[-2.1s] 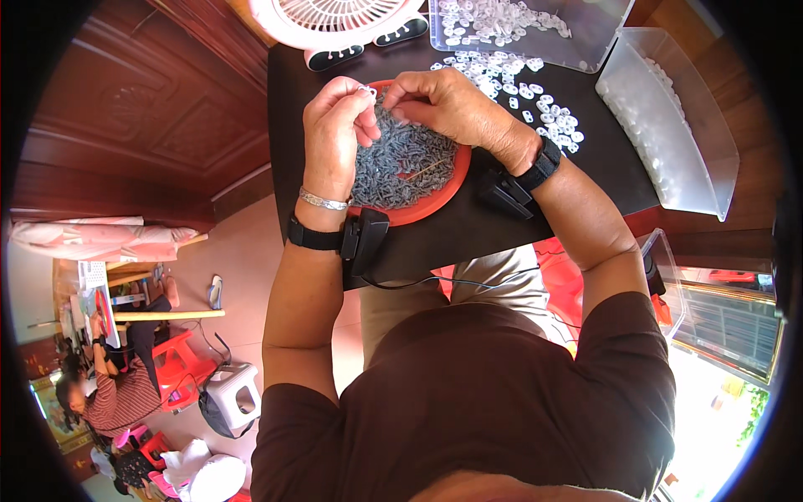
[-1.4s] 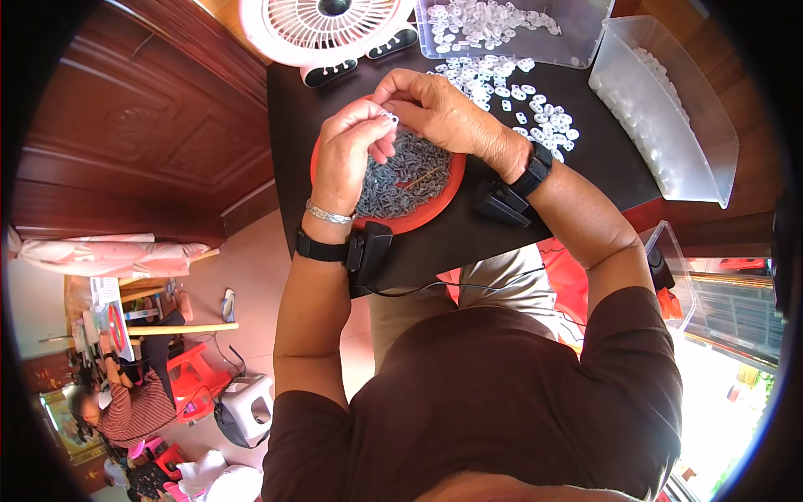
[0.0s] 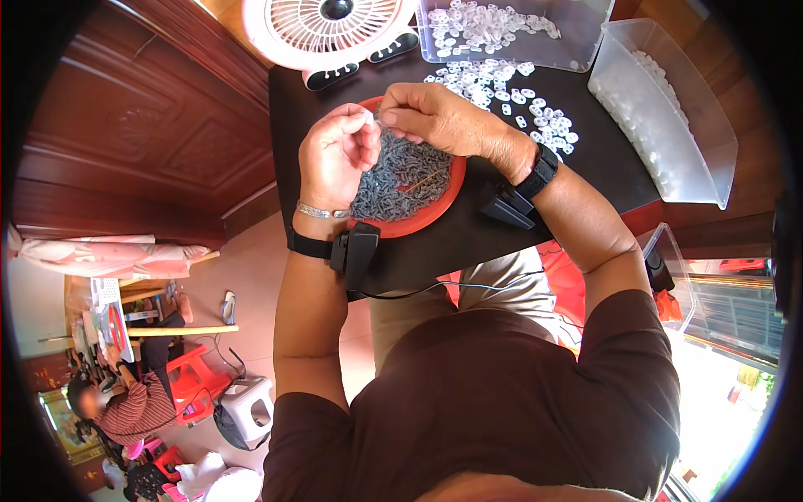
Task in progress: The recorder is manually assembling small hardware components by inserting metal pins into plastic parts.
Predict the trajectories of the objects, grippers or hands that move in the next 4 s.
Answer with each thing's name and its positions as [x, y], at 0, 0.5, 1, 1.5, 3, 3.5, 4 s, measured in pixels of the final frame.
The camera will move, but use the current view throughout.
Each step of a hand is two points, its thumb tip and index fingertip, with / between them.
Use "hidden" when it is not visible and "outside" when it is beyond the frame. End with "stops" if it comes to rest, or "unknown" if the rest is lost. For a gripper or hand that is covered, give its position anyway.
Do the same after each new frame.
white oval plastic piece: [371, 118] [391, 126] [376, 120] [383, 119] [385, 123] [379, 116] [386, 117]
left hand: [355, 115]/[366, 124] [380, 121]/[390, 130] [363, 115]/[371, 127] [376, 117]/[381, 132] [383, 124]/[387, 132] [376, 114]/[380, 129] [380, 116]/[385, 132]
right hand: [384, 119]/[385, 126] [388, 110]/[394, 129] [387, 124]/[393, 125] [395, 118]/[392, 116] [392, 106]/[402, 110] [490, 64]/[488, 65] [425, 74]/[419, 76]

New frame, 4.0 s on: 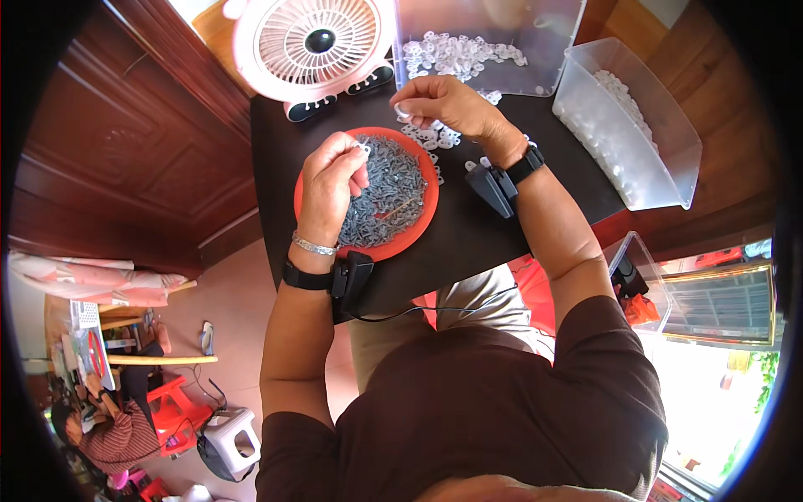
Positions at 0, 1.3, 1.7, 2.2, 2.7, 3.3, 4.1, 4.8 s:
white oval plastic piece: [401, 112] [370, 139] [363, 141] [365, 146] [358, 142] [354, 142] [361, 146] [366, 149]
right hand: [400, 106]/[395, 108] [376, 139]/[364, 134] [372, 149]/[362, 139] [369, 163]/[351, 139] [363, 166]/[357, 133] [364, 154]/[349, 138] [363, 170]/[358, 142] [364, 172]/[359, 146]

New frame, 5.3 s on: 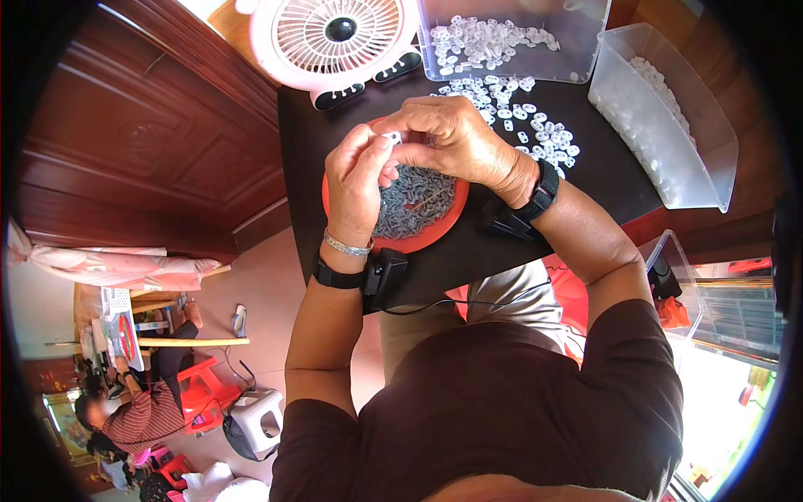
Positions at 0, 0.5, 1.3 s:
white oval plastic piece: [393, 137] [378, 130] [362, 128]
left hand: [381, 133]/[393, 146] [371, 131]/[386, 141] [355, 127]/[370, 147]
right hand: [390, 161]/[384, 133] [388, 139]/[391, 138] [390, 144]/[396, 151]

